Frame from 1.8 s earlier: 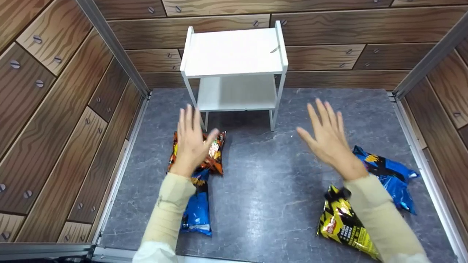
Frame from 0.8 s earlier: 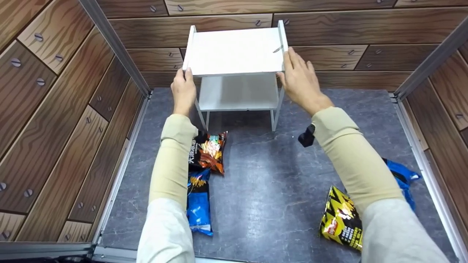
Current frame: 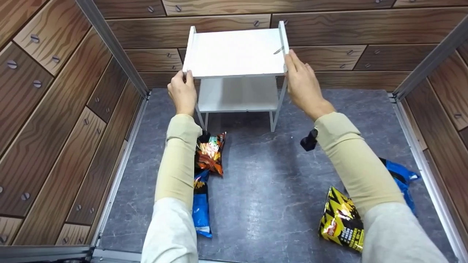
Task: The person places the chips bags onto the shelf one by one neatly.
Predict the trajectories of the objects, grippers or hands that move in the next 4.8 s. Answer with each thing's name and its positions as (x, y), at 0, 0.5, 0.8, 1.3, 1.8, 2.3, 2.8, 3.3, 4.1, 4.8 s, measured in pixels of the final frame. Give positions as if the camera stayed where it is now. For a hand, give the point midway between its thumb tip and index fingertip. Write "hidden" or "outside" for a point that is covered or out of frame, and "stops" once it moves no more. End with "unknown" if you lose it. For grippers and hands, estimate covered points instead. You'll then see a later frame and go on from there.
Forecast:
white two-tier shelf: (236, 73) (244, 74) (249, 76) (261, 80) (272, 83) (283, 88) (290, 95) (290, 102) (292, 106) (292, 107)
left hand: (199, 79) (205, 82) (211, 81) (220, 84) (229, 87) (241, 88) (246, 93) (249, 105) stops
right hand: (291, 70) (298, 72) (305, 74) (318, 79) (329, 85) (344, 90) (353, 95) (355, 104) (356, 109) (356, 111)

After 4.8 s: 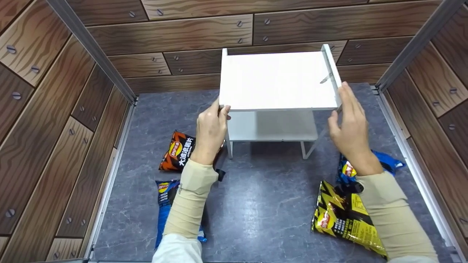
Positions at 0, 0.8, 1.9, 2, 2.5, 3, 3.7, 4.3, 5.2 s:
yellow and black chips bag: (349, 218) (349, 218) (349, 218) (349, 218) (349, 218) (349, 218) (349, 218) (354, 213) (342, 206)
left hand: (234, 106) (248, 98) stops
right hand: (340, 104) (340, 105) (360, 123) (365, 130) (380, 166) (362, 203) (345, 221) (350, 221) (346, 202)

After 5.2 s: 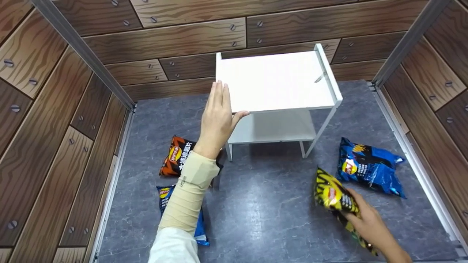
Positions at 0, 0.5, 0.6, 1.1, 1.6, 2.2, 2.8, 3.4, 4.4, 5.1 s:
yellow and black chips bag: (342, 205) (342, 197) (342, 196) (335, 197) (325, 198) (324, 197) (324, 197) (322, 194) (323, 191) (331, 183)
right hand: (347, 200) (351, 191) (350, 191) (344, 192) (347, 194) (352, 189) (320, 214) (319, 221) (331, 206) (348, 198)

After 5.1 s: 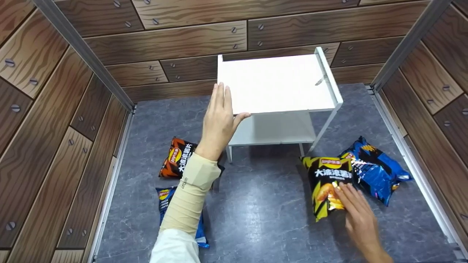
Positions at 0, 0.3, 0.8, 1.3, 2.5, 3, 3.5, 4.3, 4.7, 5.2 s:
yellow and black chips bag: (331, 186) (342, 180) (359, 173) (378, 154) (371, 95) (336, 87) (297, 89) (269, 80) (255, 77) (251, 75)
right hand: (348, 200) (360, 194) (375, 188) (399, 174) (393, 111) (353, 102) (314, 101) (275, 103) (262, 101) (254, 102)

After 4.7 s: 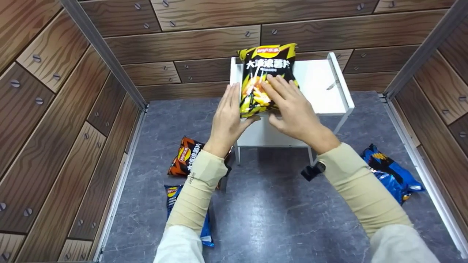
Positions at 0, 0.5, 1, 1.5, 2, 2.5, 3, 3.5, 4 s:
right hand: (274, 103) (266, 104) (272, 101) (318, 98) (388, 99) (389, 135) (382, 164) (373, 179) (376, 179)

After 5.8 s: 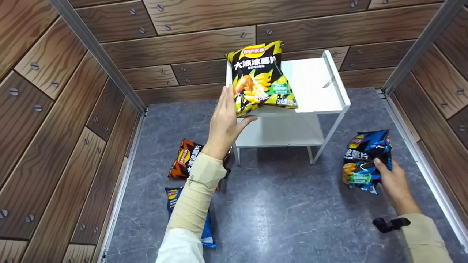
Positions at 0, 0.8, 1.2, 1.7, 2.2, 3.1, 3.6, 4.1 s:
blue chips bag: (367, 161) (362, 176) (364, 178) (365, 180) (365, 180) (365, 180) (367, 180) (369, 177)
right hand: (378, 159) (373, 180) (384, 181) (391, 169) (354, 178) (351, 189) (358, 189) (367, 186)

